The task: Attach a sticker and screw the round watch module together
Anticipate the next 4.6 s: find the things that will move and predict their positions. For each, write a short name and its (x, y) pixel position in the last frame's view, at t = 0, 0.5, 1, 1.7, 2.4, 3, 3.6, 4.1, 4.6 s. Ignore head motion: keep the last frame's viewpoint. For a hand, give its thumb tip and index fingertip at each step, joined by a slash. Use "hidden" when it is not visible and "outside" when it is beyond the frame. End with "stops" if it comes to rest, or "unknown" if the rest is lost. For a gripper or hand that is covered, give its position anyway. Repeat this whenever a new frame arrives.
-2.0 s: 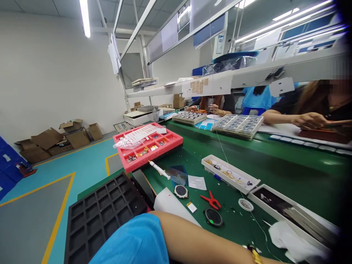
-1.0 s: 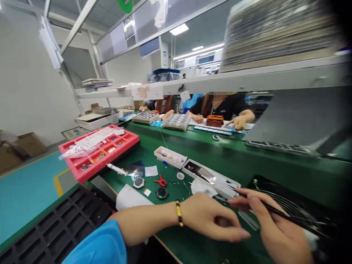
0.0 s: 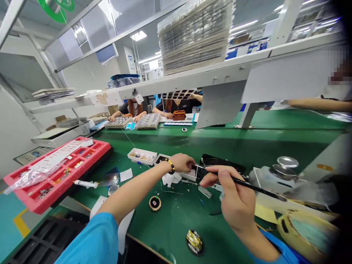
black metal tweezers: (242, 183) (217, 177) (205, 183) (206, 185) (207, 187) (203, 189) (200, 191) (200, 190) (200, 193)
white sheet of black stickers: (191, 173) (184, 167) (182, 171) (182, 175) (183, 178) (179, 174) stops
left hand: (189, 171)/(195, 168) (178, 156)/(176, 160) (182, 176)/(177, 175) (180, 173)/(177, 166) (179, 172)/(178, 169) (177, 168)/(175, 166) stops
right hand: (222, 168)/(206, 170) (201, 168)/(192, 168) (189, 171)/(189, 172) (187, 172)/(187, 176) (186, 174)/(187, 177) (190, 176)/(190, 173) (187, 180)/(181, 172) (186, 181)/(181, 177) (186, 183)/(180, 179)

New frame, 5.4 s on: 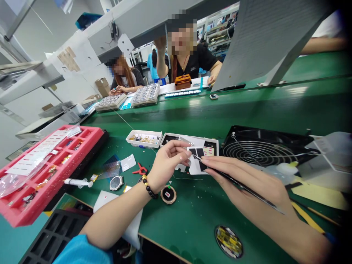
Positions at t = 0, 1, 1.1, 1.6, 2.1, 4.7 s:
black metal tweezers: (239, 185) (245, 179) (246, 180) (253, 179) (252, 174) hidden
white sheet of black stickers: (198, 161) (199, 161) (198, 161) (192, 156) (190, 153) (189, 153)
left hand: (194, 152)/(190, 147) (195, 153)/(190, 148) (195, 153)/(190, 148) (190, 151)/(185, 143) (180, 147)/(178, 137) (183, 155)/(184, 143)
right hand: (214, 172)/(202, 167) (216, 167)/(206, 165) (215, 167)/(206, 166) (216, 166)/(208, 165) (219, 163)/(211, 161) unknown

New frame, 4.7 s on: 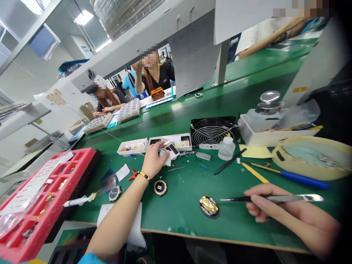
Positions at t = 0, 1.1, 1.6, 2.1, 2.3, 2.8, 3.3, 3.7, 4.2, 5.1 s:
black metal tweezers: hidden (276, 204) (261, 197) (252, 196) (251, 195) (248, 194) (265, 205) (255, 206) stops
white sheet of black stickers: (172, 150) (212, 187) (217, 191) stops
left hand: (167, 153)/(166, 143) (202, 187)/(203, 174) (207, 193)/(208, 190) (204, 194)/(205, 194) (203, 194)/(205, 195) (204, 195)/(205, 196) (208, 209)/(214, 202) (208, 220)/(219, 206) stops

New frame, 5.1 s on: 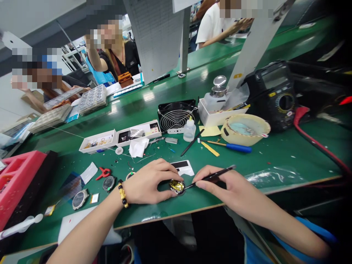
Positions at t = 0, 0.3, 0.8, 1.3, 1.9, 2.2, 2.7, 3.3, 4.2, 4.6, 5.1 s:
black metal tweezers: (210, 177) (212, 181) (225, 210) (234, 184) (221, 172) (214, 168) hidden hidden hidden hidden hidden
round watch module with yellow tape: (177, 186) (177, 186) (177, 186) (176, 185) (173, 184) (170, 185) (160, 158) (150, 144) stops
left hand: (178, 197)/(185, 183) (178, 196)/(185, 182) (178, 196)/(185, 182) (177, 196)/(185, 180) (177, 198)/(181, 179) (177, 200)/(182, 184) (165, 165)/(161, 155) (154, 144)/(150, 141) stops
right hand: (194, 178)/(194, 184) (196, 183)/(196, 188) (207, 205)/(197, 202) (213, 183)/(208, 177) (217, 177)/(207, 168) (209, 171)/(199, 166) (150, 130)/(146, 132) (155, 137)/(149, 139) (152, 136)/(151, 142) stops

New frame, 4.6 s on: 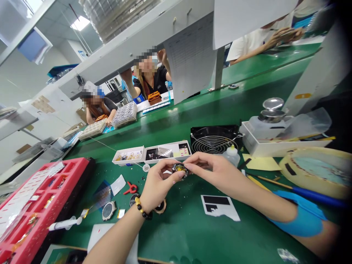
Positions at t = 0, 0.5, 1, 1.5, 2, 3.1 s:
left hand: (185, 172)/(180, 164) (186, 171)/(181, 165) (188, 174)/(181, 166) (188, 175)/(183, 164) (189, 173)/(180, 172) (184, 172)/(183, 170)

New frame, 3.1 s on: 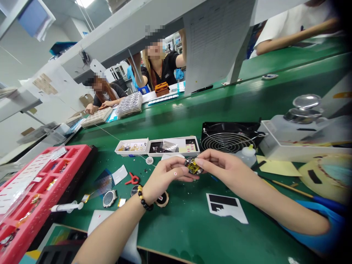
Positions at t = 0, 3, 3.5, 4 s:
round watch module with yellow tape: (194, 166) (189, 168) (188, 166) (181, 159)
left hand: (193, 169)/(190, 166) (195, 171)/(187, 171) (194, 170)/(186, 169) (187, 163)/(179, 161)

